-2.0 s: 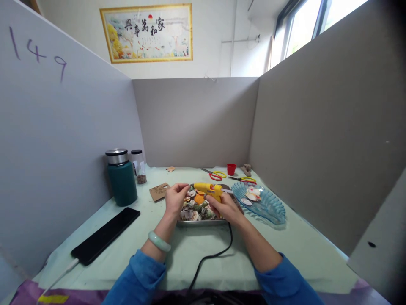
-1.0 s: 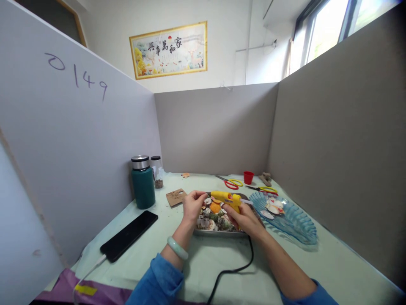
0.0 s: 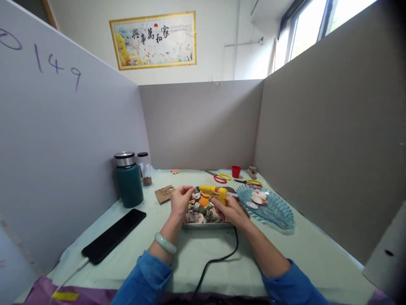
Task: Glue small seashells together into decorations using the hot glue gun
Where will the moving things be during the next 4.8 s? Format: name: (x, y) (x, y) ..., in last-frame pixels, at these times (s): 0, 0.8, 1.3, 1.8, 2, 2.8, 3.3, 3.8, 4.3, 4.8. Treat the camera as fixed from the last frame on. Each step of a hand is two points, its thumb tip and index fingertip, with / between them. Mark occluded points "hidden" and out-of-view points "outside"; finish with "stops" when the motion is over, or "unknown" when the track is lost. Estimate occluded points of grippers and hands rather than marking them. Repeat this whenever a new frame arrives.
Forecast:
yellow hot glue gun: (216, 192) (217, 192) (215, 192) (216, 193) (216, 192) (217, 192) (217, 192) (220, 189) (215, 209) hidden
right hand: (211, 199)/(217, 209) (211, 198)/(216, 208) (210, 200)/(216, 209) (210, 198)/(217, 209) (210, 199)/(216, 208) (211, 198)/(217, 208) (211, 199)/(217, 208) (216, 193)/(219, 206) (214, 207)/(217, 201) (204, 209)/(200, 209)

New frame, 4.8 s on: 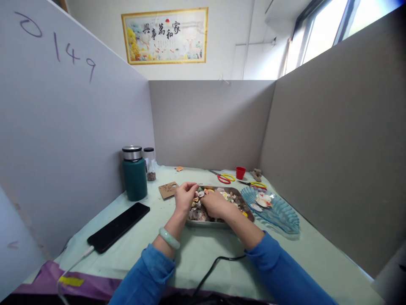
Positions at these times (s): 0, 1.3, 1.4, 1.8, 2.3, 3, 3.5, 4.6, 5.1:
small seashell decoration piece: (199, 186) (207, 188) stops
left hand: (199, 185)/(197, 185) (206, 191)/(208, 190) (205, 190)/(209, 190) (205, 191)/(209, 190) (205, 191)/(208, 190) (214, 192)/(211, 184) (212, 191)/(211, 185) (214, 192)/(212, 187) (213, 194)/(212, 188)
right hand: (208, 207)/(205, 207) (215, 192)/(212, 183) (215, 193)/(211, 184) (213, 194)/(209, 185) (212, 195)/(208, 186) (214, 190)/(212, 183) (212, 192)/(209, 185) (216, 190)/(213, 191) (217, 192)/(212, 193)

